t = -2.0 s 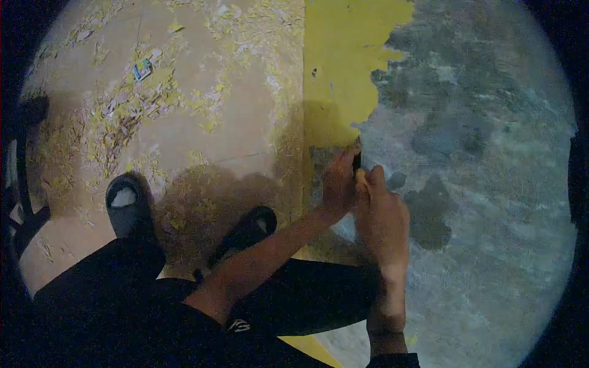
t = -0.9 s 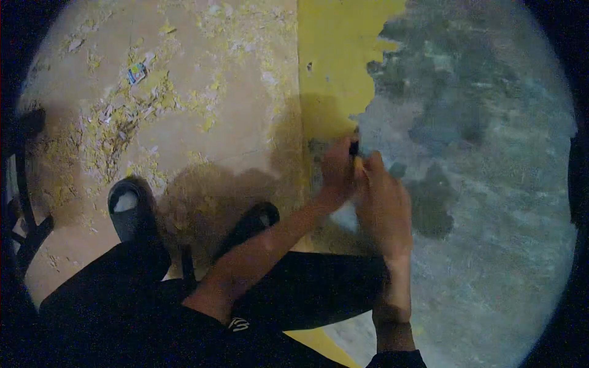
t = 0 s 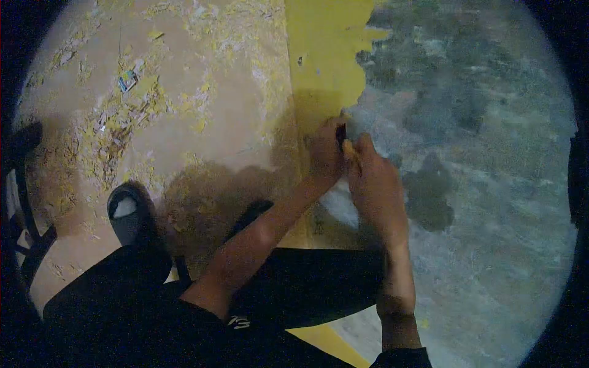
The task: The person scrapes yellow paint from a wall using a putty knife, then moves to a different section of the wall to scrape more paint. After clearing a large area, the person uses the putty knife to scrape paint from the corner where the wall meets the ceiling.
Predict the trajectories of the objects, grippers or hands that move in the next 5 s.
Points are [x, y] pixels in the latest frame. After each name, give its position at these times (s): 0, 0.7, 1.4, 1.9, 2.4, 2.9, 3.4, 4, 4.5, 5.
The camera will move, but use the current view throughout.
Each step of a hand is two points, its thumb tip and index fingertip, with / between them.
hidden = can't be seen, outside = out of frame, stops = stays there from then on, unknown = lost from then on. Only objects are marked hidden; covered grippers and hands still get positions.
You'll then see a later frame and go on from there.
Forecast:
putty knife with a yellow wooden handle: [343, 138] [345, 141] [352, 150] [347, 161] [349, 154] [345, 146] [343, 142] [343, 140] [340, 137] [352, 150]
left hand: [352, 138]/[345, 126] [353, 142]/[345, 133] [358, 158]/[345, 129] [359, 180]/[340, 142] [355, 157]/[351, 144] [353, 145]/[349, 133] [350, 129]/[336, 119] [348, 134]/[343, 127] [349, 137]/[342, 125] [347, 159]/[345, 131]
right hand: [355, 156]/[364, 152] [357, 162]/[365, 162] [356, 170]/[366, 165] [347, 176]/[357, 168] [347, 174]/[352, 171] [343, 160]/[349, 160] [343, 158]/[349, 155] [350, 152]/[355, 152] [346, 152]/[350, 151] [351, 168]/[357, 166]

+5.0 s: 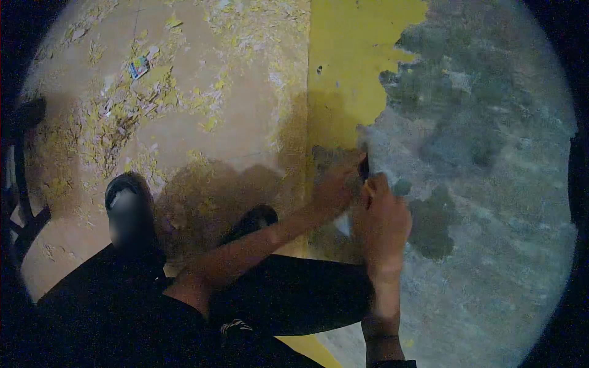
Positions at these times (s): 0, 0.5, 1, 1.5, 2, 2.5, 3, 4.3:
putty knife with a yellow wooden handle: [365, 173] [374, 146] [370, 112] [269, 132] [337, 63] [219, 75] hidden [285, 118]
left hand: [358, 181]/[360, 152] [277, 105]/[339, 120] [301, 193]/[383, 207] [340, 256]/[398, 229] [319, 161]/[345, 149] [240, 57]/[255, 76] [322, 95]/[343, 107] [314, 119]/[302, 76]
right hand: [364, 194]/[370, 191] [380, 167]/[386, 154] [363, 138]/[364, 136] [267, 170]/[270, 180] [332, 96]/[328, 87] [341, 112]/[349, 117] [370, 169]/[372, 160] [397, 139]/[441, 92]

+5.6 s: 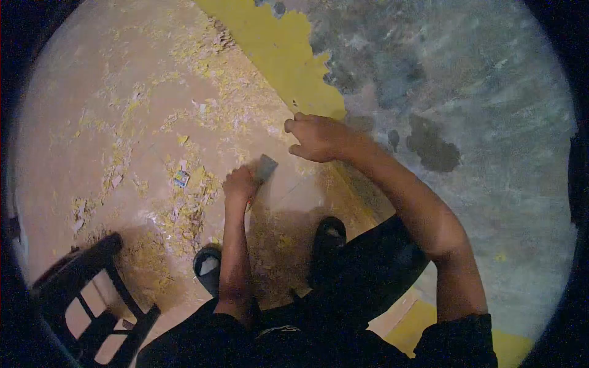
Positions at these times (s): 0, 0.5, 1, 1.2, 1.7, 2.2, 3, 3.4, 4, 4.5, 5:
putty knife with a yellow wooden handle: [257, 178] [279, 157] [315, 173] [357, 212] [407, 302] [414, 299] [421, 298] [422, 305] [428, 303] [434, 309] [434, 311]
left hand: [256, 172]/[245, 173] [283, 169]/[279, 173] [316, 190]/[315, 186] [363, 217]/[358, 213] [405, 305]/[409, 301] [468, 278]/[470, 279] [480, 286]/[491, 292] [493, 240]/[507, 240] [479, 282]/[486, 301] [487, 274]/[503, 281] [484, 282]/[498, 287]
right hand: [296, 149]/[294, 131] [331, 207]/[335, 183] [335, 205]/[324, 193] [358, 238]/[357, 220] [400, 306]/[402, 303] [415, 299]/[416, 298] [418, 298]/[418, 297] [421, 304]/[420, 302] [427, 301]/[426, 298] [432, 307]/[432, 306] [431, 310]/[430, 308]

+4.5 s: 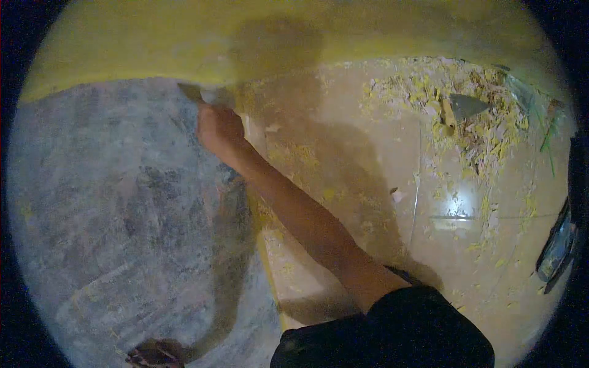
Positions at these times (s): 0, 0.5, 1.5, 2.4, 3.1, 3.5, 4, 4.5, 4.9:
putty knife with a yellow wooden handle: [200, 100] [200, 99] [214, 98] [224, 95] [213, 100] [206, 104] [178, 105] [158, 104] [140, 95]
right hand: [204, 122]/[205, 119] [209, 119]/[210, 115] [218, 115]/[218, 107] [224, 104]/[230, 109] [215, 110]/[216, 111] [209, 119]/[211, 121] [188, 110]/[191, 111] [162, 123]/[163, 119] [142, 118]/[147, 114]

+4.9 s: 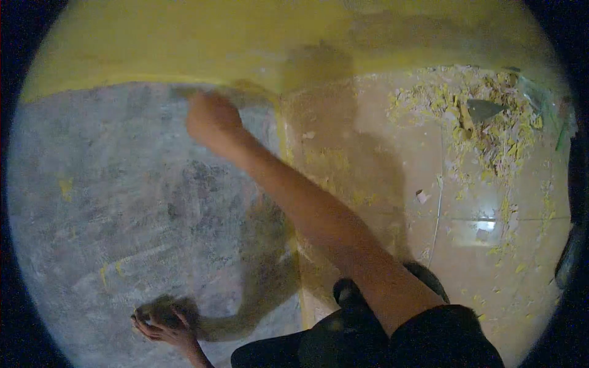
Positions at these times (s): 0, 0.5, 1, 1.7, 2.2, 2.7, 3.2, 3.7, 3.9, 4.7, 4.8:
putty knife with a yellow wooden handle: [194, 96] [185, 101] [191, 94] [184, 123] [188, 117] [194, 108] [199, 99] [181, 102] [184, 92] [183, 102] [189, 102]
left hand: [168, 310]/[150, 312] [169, 309]/[145, 311] [163, 312]/[146, 312] [189, 164]/[196, 158] [206, 135]/[205, 142] [192, 119]/[191, 127] [199, 106]/[197, 114] [186, 106]/[188, 115] [187, 102]/[188, 112] [189, 103]/[196, 115] [191, 108]/[198, 120]
right hand: [196, 115]/[199, 113] [190, 116]/[192, 115] [182, 104]/[188, 96] [193, 127]/[195, 110] [200, 133]/[183, 116] [199, 109]/[195, 92] [203, 105]/[194, 88] [186, 102]/[177, 88] [186, 96]/[177, 84] [187, 99]/[179, 87] [192, 100]/[183, 88]

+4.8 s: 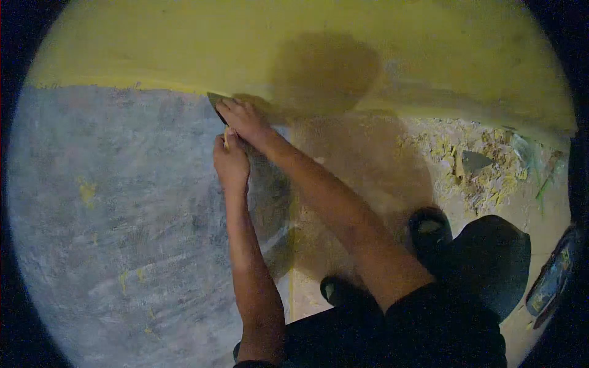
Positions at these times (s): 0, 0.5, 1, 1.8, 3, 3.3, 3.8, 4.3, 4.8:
putty knife with a yellow wooden handle: [225, 122] [224, 126] [235, 129] [230, 116] [235, 123] [231, 121] [231, 123] [235, 117] [236, 111]
left hand: [231, 132]/[233, 143] [230, 135]/[228, 145] [247, 141]/[242, 148] [261, 141]/[247, 134] [247, 134]/[244, 140] [237, 133]/[236, 142] [238, 129]/[240, 138] [242, 125]/[243, 131] [244, 119]/[247, 127]
right hand: [226, 119]/[218, 105] [220, 125]/[215, 105] [233, 133]/[227, 112] [226, 126]/[225, 125] [230, 112]/[224, 125] [227, 109]/[222, 120] [227, 101]/[226, 108] stops

